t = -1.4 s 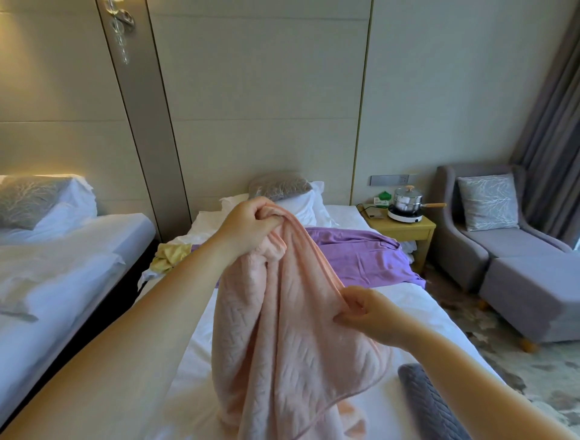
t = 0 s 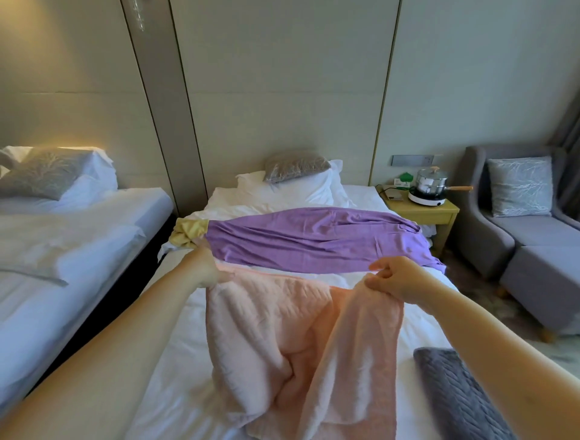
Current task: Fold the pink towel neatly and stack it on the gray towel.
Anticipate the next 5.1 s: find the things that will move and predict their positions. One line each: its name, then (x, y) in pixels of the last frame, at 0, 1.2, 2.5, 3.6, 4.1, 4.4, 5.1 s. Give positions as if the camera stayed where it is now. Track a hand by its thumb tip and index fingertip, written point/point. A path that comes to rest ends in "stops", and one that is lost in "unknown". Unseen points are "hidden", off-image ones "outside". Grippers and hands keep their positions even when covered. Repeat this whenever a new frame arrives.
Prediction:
pink towel: (306, 354) (303, 337) (310, 219) (279, 370) (296, 424) (295, 420) (261, 419)
left hand: (233, 273)/(211, 263) (265, 319)/(262, 317) (271, 142)/(271, 145) outside outside outside outside
right hand: (366, 280)/(368, 271) (317, 191)/(310, 186) (341, 133)/(341, 131) outside outside outside outside

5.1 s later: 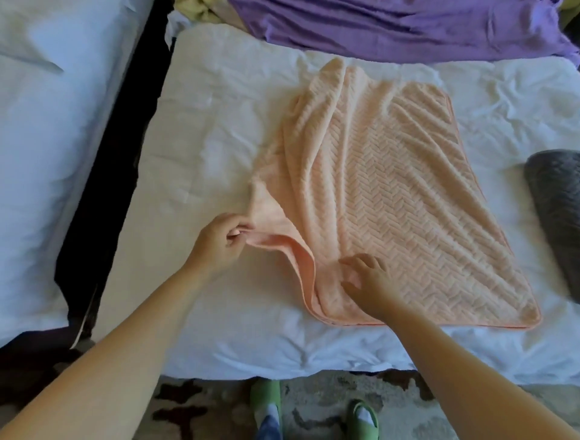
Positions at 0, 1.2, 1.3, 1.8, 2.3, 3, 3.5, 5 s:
pink towel: (381, 204) (335, 203) (340, 194) (346, 148) (346, 129) (328, 141) (323, 130) (344, 147)
left hand: (240, 237)/(251, 232) (267, 147)/(261, 142) (277, 133)/(267, 126) (314, 129)/(316, 133) (340, 66)/(344, 50) (272, 76)/(260, 59) (277, 74)/(291, 67) (354, 82)/(339, 77)
right hand: (342, 282)/(341, 260) (339, 171)/(337, 166) (342, 151)/(342, 146) (339, 95)/(327, 62) (348, 70)/(353, 59) (318, 83)/(323, 73) (325, 93)/(329, 91) (445, 91)/(450, 94)

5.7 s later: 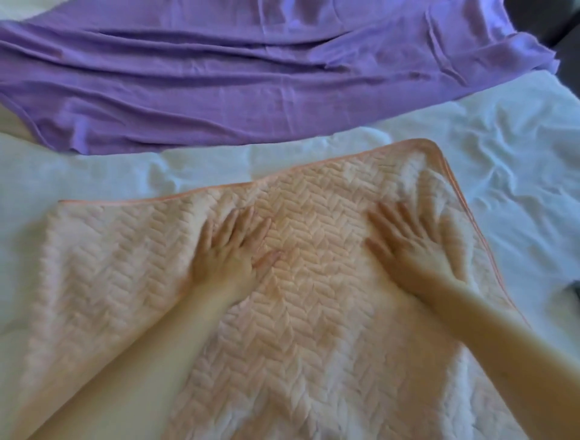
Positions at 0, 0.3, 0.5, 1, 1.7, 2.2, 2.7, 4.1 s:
pink towel: (272, 336) (276, 368) (284, 382) (322, 438) outside outside outside (317, 402)
left hand: (276, 252)/(264, 218) (360, 335)/(349, 287) (370, 372)/(362, 320) outside outside outside outside (161, 364)/(114, 314)
right hand: (370, 239)/(372, 208) (443, 302)/(446, 263) (505, 368)/(513, 328) outside outside outside outside (352, 359)/(354, 350)

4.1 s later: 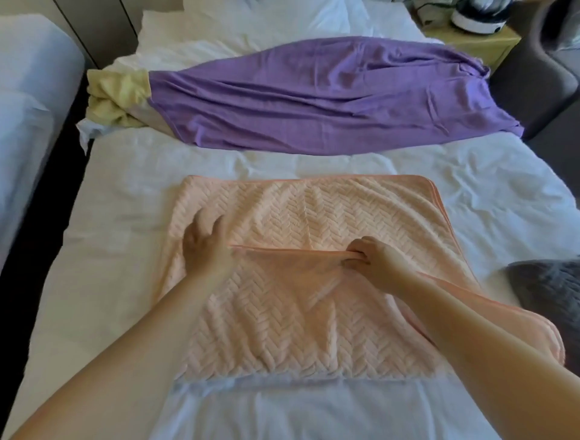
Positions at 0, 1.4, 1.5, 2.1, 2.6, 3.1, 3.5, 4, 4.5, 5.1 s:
pink towel: (322, 281) (314, 244) (311, 245) (316, 242) (331, 243) (321, 244) (319, 243) (289, 237) (312, 242) (302, 249)
left hand: (241, 247)/(223, 217) (347, 214)/(344, 196) (344, 214)/(341, 195) (374, 258)/(371, 231) (239, 278)/(226, 258) (206, 225)/(192, 233) (181, 192)/(171, 193) (169, 275)/(159, 275) (231, 274)/(228, 251) (324, 286)/(324, 262)
right hand: (344, 259)/(346, 257) (438, 184)/(442, 178) (434, 188)/(446, 180) (482, 262)/(490, 279) (340, 259)/(345, 234) (296, 239)/(303, 226) (263, 220)/(269, 199) (228, 242)/(229, 219) (275, 261)/(281, 237) (429, 283)/(436, 261)

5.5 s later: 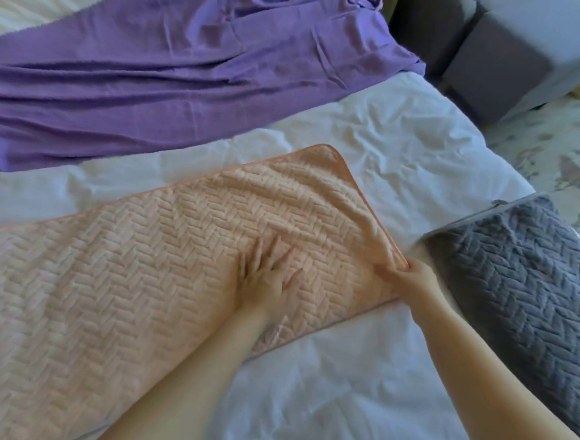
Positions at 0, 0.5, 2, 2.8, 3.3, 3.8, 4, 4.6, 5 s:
pink towel: (190, 277) (163, 289) (130, 298) (128, 299) (123, 299) (42, 304) (53, 312) (44, 311) (41, 320)
left hand: (300, 269)/(294, 243) (303, 193)/(289, 179) (161, 276)/(143, 244) (190, 235)/(179, 208) (167, 271)/(175, 260) outside outside outside outside
right hand: (375, 265)/(383, 265) (293, 305)/(292, 291) (263, 346)/(239, 321) (221, 308)/(227, 267) (192, 328)/(208, 279) outside outside/(8, 399) (11, 431)/(19, 372) (8, 347)/(25, 295)

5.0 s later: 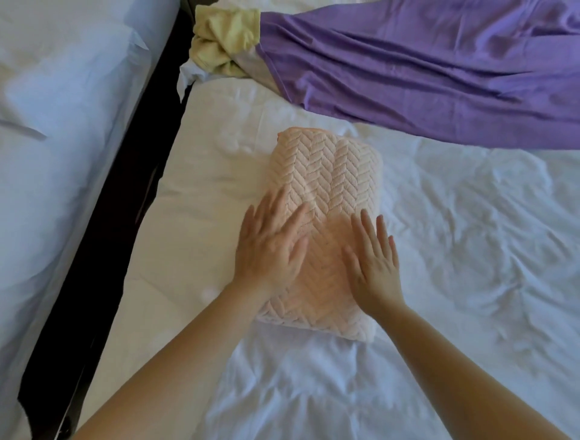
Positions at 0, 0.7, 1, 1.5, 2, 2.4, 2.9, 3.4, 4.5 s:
pink towel: (322, 231) (319, 243) (319, 243) (314, 236) (346, 320) outside outside outside outside
left hand: (305, 236)/(302, 199) (311, 187)/(309, 163) (308, 195)/(305, 174) (294, 255)/(260, 219) (308, 338)/(304, 294) outside unknown
right hand: (348, 243)/(356, 211) (340, 185)/(350, 163) (337, 192)/(347, 170) (338, 285)/(368, 257) (412, 406)/(438, 346) outside unknown

